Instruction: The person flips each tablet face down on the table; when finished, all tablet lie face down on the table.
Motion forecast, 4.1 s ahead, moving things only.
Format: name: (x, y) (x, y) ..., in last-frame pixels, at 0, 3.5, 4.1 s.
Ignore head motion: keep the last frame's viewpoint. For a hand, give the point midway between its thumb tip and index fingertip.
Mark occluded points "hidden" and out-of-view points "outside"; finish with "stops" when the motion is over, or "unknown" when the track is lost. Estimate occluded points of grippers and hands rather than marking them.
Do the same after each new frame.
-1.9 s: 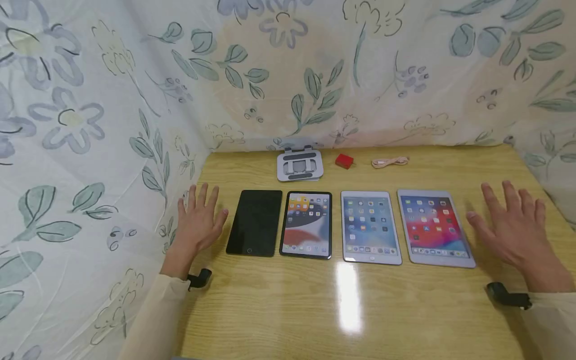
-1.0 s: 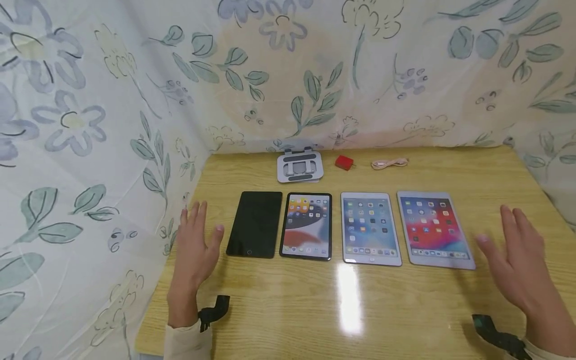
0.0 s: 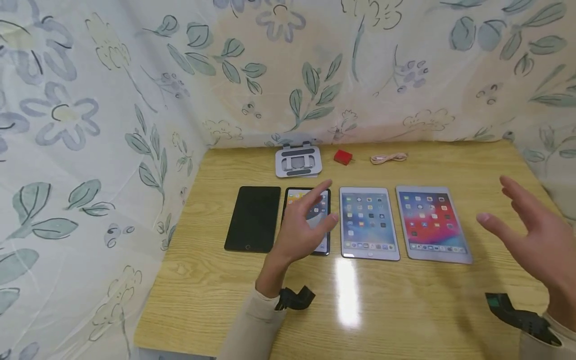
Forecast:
large gold tablet with white bezel: (433, 224) (443, 222) (418, 218)
left hand: (337, 198) (460, 169) (419, 171)

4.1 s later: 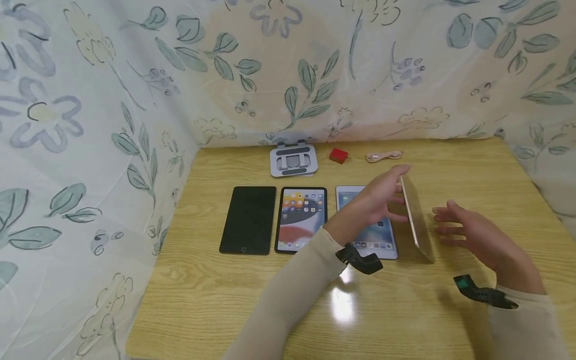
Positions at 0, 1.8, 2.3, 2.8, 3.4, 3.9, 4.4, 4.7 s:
large gold tablet with white bezel: (417, 217) (431, 222) stops
small gold tablet with white bezel: (365, 221) (365, 221) (365, 221) (365, 221) (367, 222) (368, 221) (374, 218) (378, 219)
left hand: (417, 170) (399, 200) (353, 202) (339, 211) (344, 213) (346, 214) (352, 215) (361, 207)
right hand: (443, 208) (459, 202) (426, 207) (400, 218) (398, 215) (404, 212) (406, 203) (410, 200)

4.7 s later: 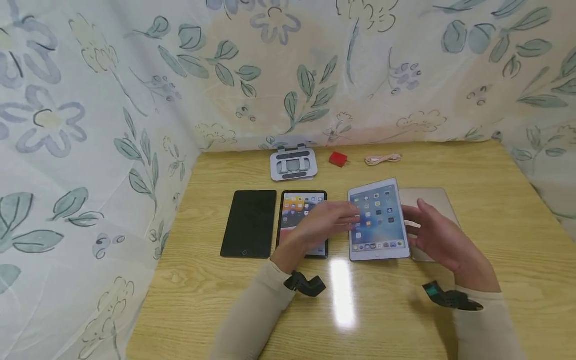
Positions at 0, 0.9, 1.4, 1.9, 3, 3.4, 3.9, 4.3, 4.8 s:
small gold tablet with white bezel: (377, 221) (387, 218) (380, 215) (360, 211) (334, 216) (342, 217) (354, 222) (362, 225) (367, 224)
left hand: (360, 209) (415, 199) (396, 191) (362, 181) (321, 183) (325, 189) (336, 196) (344, 205) (349, 208)
right hand: (409, 202) (414, 200) (399, 192) (369, 188) (345, 201) (361, 209) (378, 213) (387, 214) (391, 213)

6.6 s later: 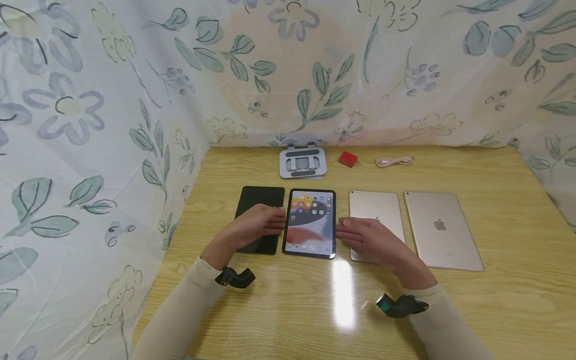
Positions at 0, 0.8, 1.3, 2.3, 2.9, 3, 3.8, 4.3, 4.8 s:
light gray tablet with thin black bezel: (311, 222) (320, 219) (327, 219) (332, 215) (316, 213) (315, 213) (313, 221) stops
left hand: (287, 213) (295, 215) (329, 206) (336, 194) (306, 187) (302, 187) (290, 196) (292, 202) (295, 208)
right hand: (343, 223) (354, 213) (358, 208) (344, 203) (327, 203) (329, 207) (341, 218) stops

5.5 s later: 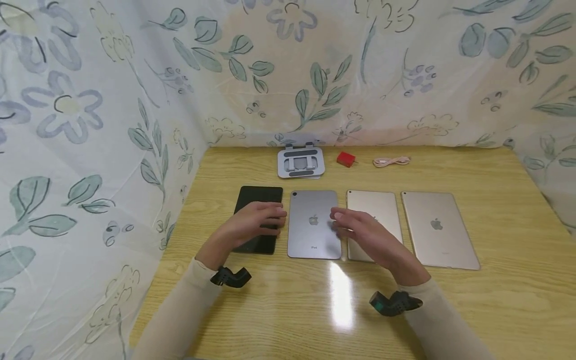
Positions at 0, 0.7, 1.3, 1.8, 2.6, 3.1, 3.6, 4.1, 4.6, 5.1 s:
dark gray tablet with unlit black screen: (255, 219) (255, 219) (255, 219) (255, 220) (264, 219) (270, 219) (276, 218) (273, 217) (262, 215) (256, 215)
left hand: (284, 210) (233, 205) (231, 211) (233, 211) (271, 206) (279, 207) (276, 201) (266, 197) (249, 193) (240, 192)
right hand: (335, 215) (294, 209) (284, 213) (280, 210) (285, 203) (287, 203) (284, 202) (277, 204) (264, 198) (262, 205)

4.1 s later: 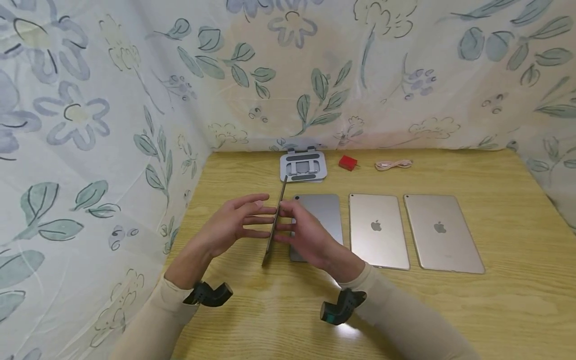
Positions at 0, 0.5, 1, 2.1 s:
dark gray tablet with unlit black screen: (275, 220) (264, 219) (259, 219) hidden
left hand: (268, 200) (251, 197) (243, 196) unknown
right hand: (279, 207) (266, 202) (264, 208) unknown

